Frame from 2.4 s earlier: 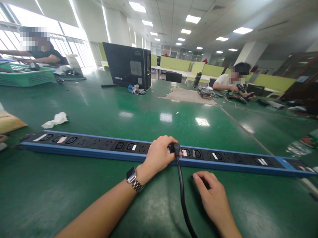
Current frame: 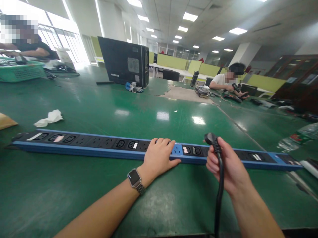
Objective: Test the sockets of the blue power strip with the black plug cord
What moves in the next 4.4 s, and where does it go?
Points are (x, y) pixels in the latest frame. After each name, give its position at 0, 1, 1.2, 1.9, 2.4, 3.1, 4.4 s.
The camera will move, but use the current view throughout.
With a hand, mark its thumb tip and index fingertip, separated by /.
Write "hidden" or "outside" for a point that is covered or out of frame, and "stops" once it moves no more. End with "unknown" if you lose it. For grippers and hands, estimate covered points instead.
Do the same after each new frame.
black power cord with plug: (212, 139) (246, 144) (251, 154) (254, 158) (249, 155) (209, 149) (172, 145)
left hand: (185, 159)/(181, 143) (185, 158)/(181, 142) (185, 158)/(181, 142) (185, 158)/(181, 142) (185, 158)/(181, 141) (192, 160)/(196, 140) (179, 147)/(179, 138)
right hand: (218, 137)/(214, 149) (258, 143)/(254, 153) (257, 150)/(260, 160) (262, 153)/(265, 165) (258, 149)/(266, 161) (224, 149)/(222, 158) (197, 164)/(201, 175)

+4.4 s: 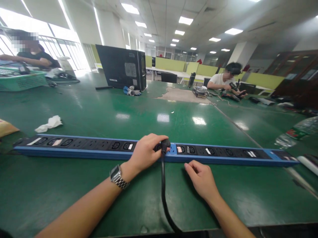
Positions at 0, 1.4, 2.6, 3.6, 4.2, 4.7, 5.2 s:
black power cord with plug: (165, 145) (203, 150) (249, 146) (137, 146) (170, 144) (172, 148) (209, 148)
left hand: (172, 146)/(172, 137) (176, 158)/(172, 141) (177, 157)/(175, 139) (145, 148)/(147, 141) (178, 147)/(178, 140) (175, 154)/(180, 141) (178, 155)/(179, 141)
right hand: (191, 162)/(195, 173) (210, 145)/(211, 157) (253, 143)/(257, 154) (189, 164)/(193, 175) (189, 162)/(193, 173) (179, 144)/(175, 159) (217, 144)/(219, 155)

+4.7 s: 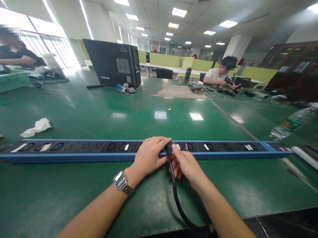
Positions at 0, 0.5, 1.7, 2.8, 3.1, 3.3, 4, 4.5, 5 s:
black power cord with plug: (169, 147) (207, 145) (241, 146) (177, 148) (148, 140) (122, 140) (130, 146) (129, 146) (131, 144)
left hand: (173, 153)/(177, 139) (177, 154)/(177, 140) (177, 154)/(177, 142) (177, 155)/(179, 136) (153, 142)/(156, 132) (136, 142)/(134, 131) (139, 148)/(142, 139) (138, 149)/(140, 139) (139, 145)/(140, 135)
right hand: (177, 143)/(174, 158) (215, 141)/(217, 152) (247, 143)/(254, 155) (182, 151)/(186, 164) (179, 148)/(190, 162) (188, 155)/(195, 168) (188, 154)/(193, 167) stops

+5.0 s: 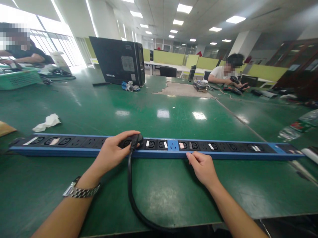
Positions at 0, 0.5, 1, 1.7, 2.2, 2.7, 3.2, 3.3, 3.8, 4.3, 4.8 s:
black power cord with plug: (137, 139) (171, 140) (174, 143) (217, 128) (204, 145) (247, 145) (241, 138) (199, 144) (139, 148) (133, 145) (153, 141)
left hand: (145, 141)/(145, 132) (178, 143)/(181, 135) (176, 145)/(182, 138) (180, 154)/(178, 137) (180, 154)/(178, 137) (180, 154)/(177, 137) (185, 156)/(184, 130) (188, 156)/(191, 135) (147, 151)/(153, 142) (143, 147)/(144, 137) (162, 144)/(162, 134)
right hand: (193, 151)/(198, 164) (194, 151)/(197, 164) (193, 151)/(197, 164) (229, 124)/(227, 137) (211, 140)/(211, 151) (256, 140)/(259, 150) (247, 134)/(246, 146) (211, 144)/(211, 156) (188, 156)/(190, 167) stops

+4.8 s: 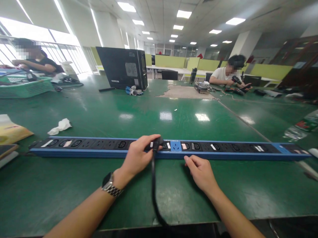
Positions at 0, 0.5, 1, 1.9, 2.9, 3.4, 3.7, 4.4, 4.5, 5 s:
black power cord with plug: (158, 142) (177, 146) (172, 142) (178, 145) (172, 140) (172, 141) (173, 140) (176, 144) (177, 144) (210, 144)
left hand: (166, 145)/(166, 136) (181, 147)/(184, 139) (179, 143)/(181, 136) (180, 146)/(185, 138) (180, 141)/(180, 136) (181, 143)/(181, 138) (180, 144)/(180, 136) (176, 153)/(179, 137) (176, 153)/(179, 139) (178, 155)/(180, 137)
right hand: (191, 156)/(193, 168) (192, 156)/(193, 168) (191, 157)/(192, 168) (190, 157)/(194, 169) (191, 156)/(192, 168) (191, 156)/(194, 169) (191, 156)/(194, 169) (182, 144)/(178, 154) (185, 141)/(181, 147) (220, 141)/(219, 151)

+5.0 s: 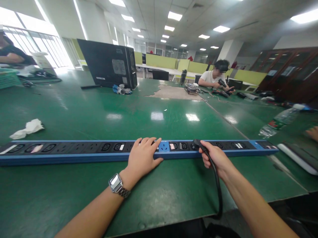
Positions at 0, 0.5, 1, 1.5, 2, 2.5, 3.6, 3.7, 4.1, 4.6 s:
black power cord with plug: (197, 143) (195, 145) (196, 144) (200, 142) (231, 144) (230, 143) (121, 135) (119, 141) (127, 149) (161, 143)
left hand: (167, 155)/(168, 138) (167, 156)/(168, 138) (166, 156)/(167, 138) (167, 156)/(167, 138) (167, 156)/(167, 138) (167, 155)/(167, 138) (132, 138)/(132, 124) (129, 142)/(127, 131) (137, 150)/(139, 142) (171, 144)/(170, 137)
right hand: (206, 140)/(205, 150) (204, 140)/(204, 150) (205, 139)/(205, 150) (210, 137)/(207, 146) (239, 139)/(242, 148) (238, 138)/(242, 147) (185, 146)/(186, 159) (187, 151)/(188, 163) (187, 157)/(188, 168) (187, 155)/(188, 167)

